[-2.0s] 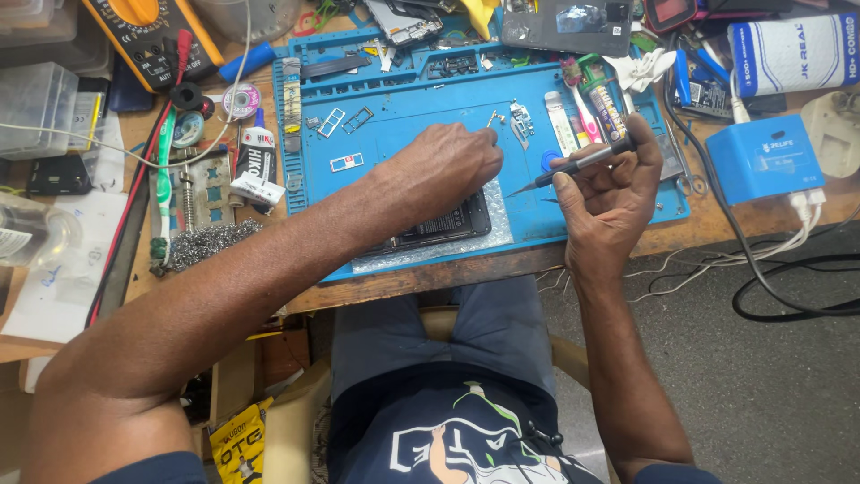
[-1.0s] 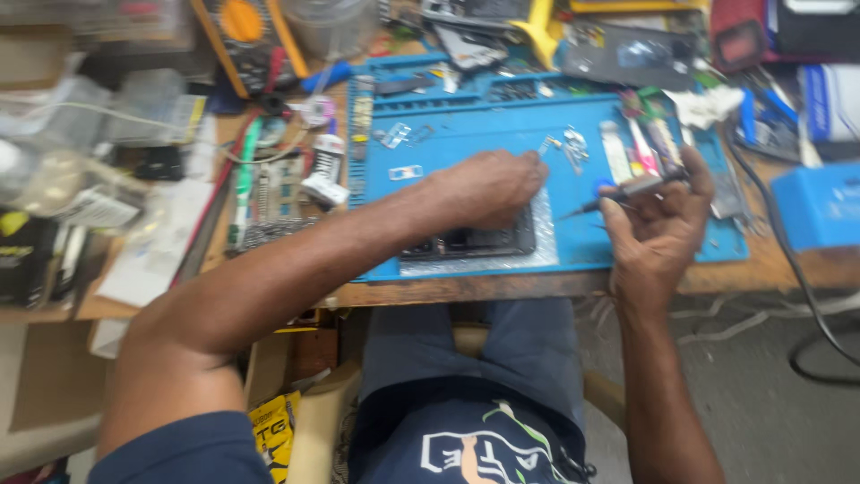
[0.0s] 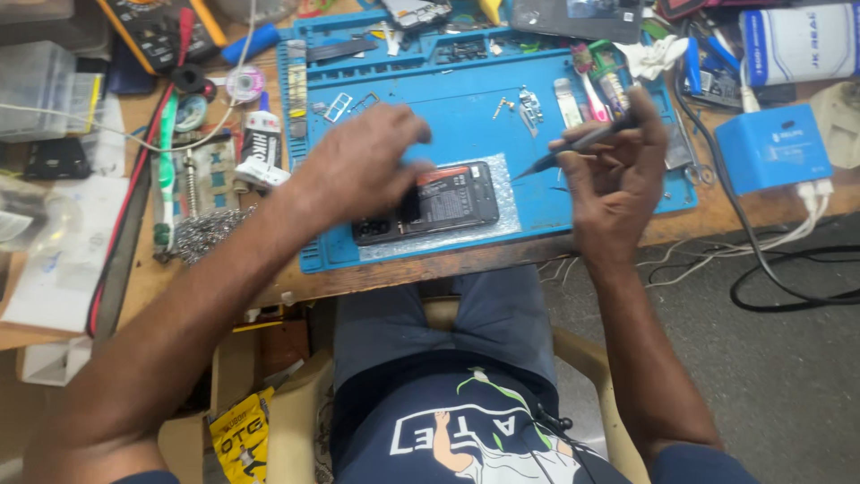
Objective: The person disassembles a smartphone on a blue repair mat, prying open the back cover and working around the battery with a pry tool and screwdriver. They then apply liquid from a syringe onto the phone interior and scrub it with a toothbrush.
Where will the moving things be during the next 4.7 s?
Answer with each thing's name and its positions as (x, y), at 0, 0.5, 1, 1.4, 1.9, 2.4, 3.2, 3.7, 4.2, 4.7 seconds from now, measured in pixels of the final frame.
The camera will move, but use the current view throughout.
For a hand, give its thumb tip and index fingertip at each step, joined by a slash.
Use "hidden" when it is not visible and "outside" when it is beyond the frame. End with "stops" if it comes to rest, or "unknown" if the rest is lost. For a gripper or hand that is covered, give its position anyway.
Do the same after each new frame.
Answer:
black and silver precision screwdriver: (578, 144) (540, 138) (510, 136) (525, 137) (538, 142) (536, 151) (558, 155) (591, 135) (609, 125) (566, 145)
left hand: (429, 177)/(417, 144) (464, 231)/(467, 166) (468, 204)/(484, 141) (535, 172)/(530, 80) (535, 168)/(544, 103) (538, 184)/(552, 110) (500, 155)/(499, 135) (511, 181)/(513, 171) (411, 124)/(424, 117) (481, 222)/(487, 157)
right hand: (560, 156)/(629, 104) (524, 153)/(562, 97) (510, 165)/(513, 94) (526, 142)/(525, 77) (523, 170)/(540, 109) (532, 167)/(552, 102) (536, 181)/(584, 105) (568, 152)/(674, 80) (575, 145)/(676, 86) (541, 164)/(602, 98)

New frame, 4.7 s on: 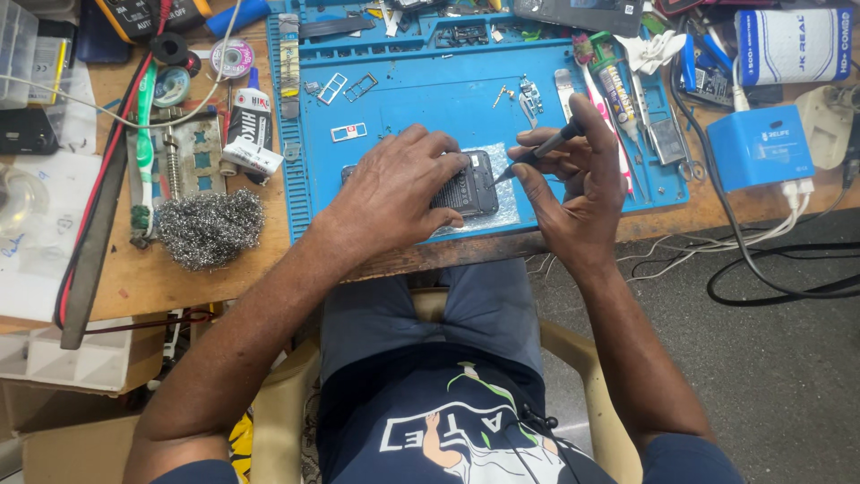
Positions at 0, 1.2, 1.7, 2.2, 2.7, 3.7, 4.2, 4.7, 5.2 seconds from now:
black and silver precision screwdriver: (540, 151) (511, 149) (520, 149) (517, 152) (582, 132) (531, 175) (526, 180) (502, 179) (490, 182)
left hand: (456, 226)/(464, 160) (510, 192)/(525, 101) (511, 182)/(522, 111) (479, 172)/(487, 144) (438, 149)/(440, 147) (434, 230)/(453, 168) (436, 232)/(450, 170) (495, 211)/(520, 144) (486, 212)/(501, 152)
right hand: (517, 169)/(576, 105) (505, 160)/(523, 104) (497, 170)/(517, 104) (501, 177)/(539, 98) (550, 150)/(651, 91) (514, 194)/(555, 135) (498, 198)/(542, 149) (500, 196)/(504, 140) (489, 207)/(503, 151)

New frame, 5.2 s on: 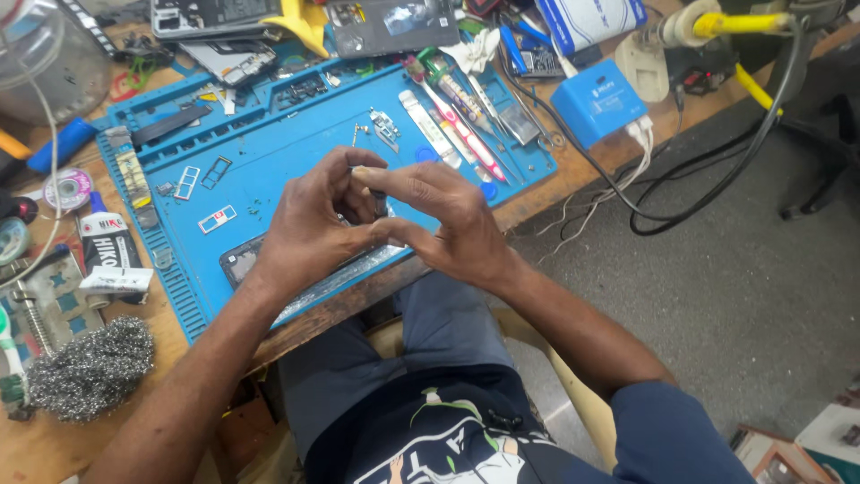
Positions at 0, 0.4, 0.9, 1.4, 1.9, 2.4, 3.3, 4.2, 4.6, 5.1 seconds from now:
black and silver precision screwdriver: (378, 204) (375, 206) (398, 193) (414, 192) (460, 165) (504, 160) (405, 197) (388, 207) (376, 219) (385, 201)
left hand: (388, 231)/(382, 171) (399, 233)/(402, 160) (408, 232)/(392, 166) (378, 219)/(383, 206) (387, 233)/(388, 229) (382, 228)/(386, 209) (349, 266)/(327, 199) (352, 270)/(327, 202) (362, 250)/(351, 167) (393, 230)/(379, 151)
right hand: (384, 229)/(370, 177) (391, 222)/(366, 173) (394, 208)/(382, 153) (413, 216)/(411, 141) (450, 184)/(496, 112) (494, 180)/(563, 99) (398, 214)/(400, 150) (378, 226)/(377, 174) (382, 221)/(354, 179) (383, 216)/(360, 169)

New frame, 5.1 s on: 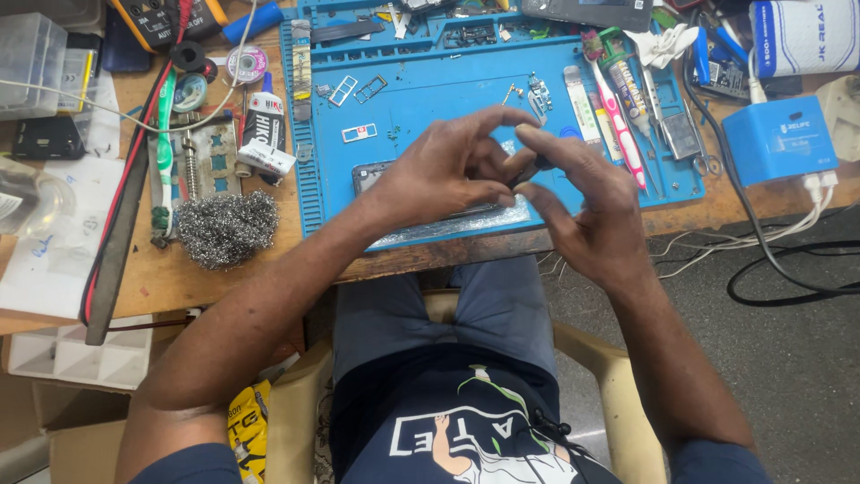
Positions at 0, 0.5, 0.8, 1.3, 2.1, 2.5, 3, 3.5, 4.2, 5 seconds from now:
black and silver precision screwdriver: (524, 172) (523, 175) (524, 174) (543, 174) (631, 155) (607, 152) hidden hidden (592, 174) (592, 174)
black smartphone with exposed battery: (429, 190) (429, 190) (429, 190) (429, 190) (429, 190) (429, 190) (429, 190) (433, 208) (435, 125) (428, 76)
left hand: (517, 204)/(533, 122) (525, 202)/(549, 124) (512, 202)/(541, 124) (477, 195)/(487, 187) (490, 206)/(489, 191) (403, 126)/(411, 110) (368, 159)/(361, 136) (398, 232)/(385, 188) (434, 61)/(470, 92) (424, 48)/(433, 66)
right hand: (517, 186)/(524, 132) (518, 195)/(529, 115) (520, 197)/(539, 117) (518, 205)/(577, 118) (605, 170)/(733, 92) (589, 160)/(617, 68) (505, 192)/(496, 126) (494, 216)/(469, 171) (498, 80)/(500, 20) (463, 161)/(456, 140)

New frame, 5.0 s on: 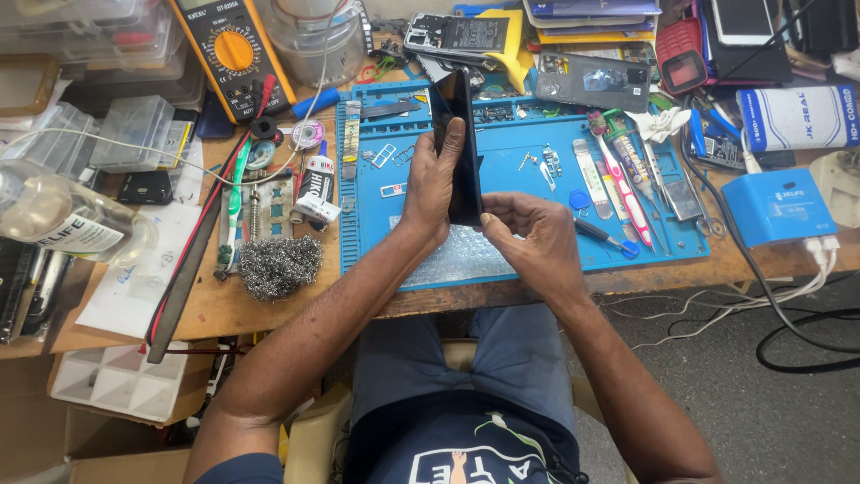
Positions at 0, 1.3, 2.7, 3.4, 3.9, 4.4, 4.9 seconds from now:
black smartphone with exposed battery: (457, 148) (466, 156) (509, 174) (519, 187) (533, 205) (495, 230) (484, 212)
left hand: (454, 126)/(460, 138) (477, 139)/(466, 146) (523, 221)/(493, 150) (528, 235)/(505, 167) (534, 247)/(521, 174) (480, 234)/(472, 213) (488, 216)/(459, 160)
right hand: (485, 218)/(480, 200) (493, 172)/(487, 161) (555, 186)/(543, 159) (562, 191)/(551, 179) (573, 181)/(554, 151) (550, 255)/(537, 235) (532, 227)/(510, 208)

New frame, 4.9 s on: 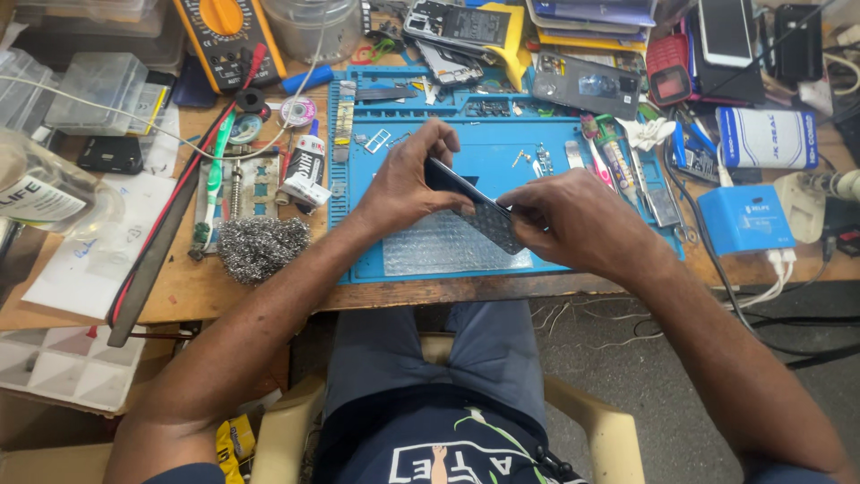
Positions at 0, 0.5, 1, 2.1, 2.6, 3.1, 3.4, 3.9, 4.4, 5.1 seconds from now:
black smartphone with exposed battery: (474, 206) (484, 206) (491, 206) (493, 208) (495, 205) (486, 209) (478, 207) (443, 224) (450, 234) (446, 236)
small metal cover plate: hidden hidden hidden hidden hidden hidden hidden (434, 169) (430, 179) (486, 177)
left hand: (477, 210)/(452, 151) (484, 212)/(453, 148) (488, 214)/(459, 143) (488, 215)/(462, 143) (488, 211)/(458, 126) (479, 216)/(451, 105) (481, 232)/(463, 127) (374, 156)/(430, 147) (387, 158)/(443, 162) (390, 159)/(450, 159)
right hand: (521, 223)/(500, 203) (491, 197)/(473, 186) (482, 176)/(466, 176) (485, 178)/(478, 176) (460, 167)/(475, 155) (457, 154)/(467, 136) (492, 265)/(506, 211) (475, 212)/(467, 191) (451, 216)/(441, 194) (493, 172)/(489, 151)

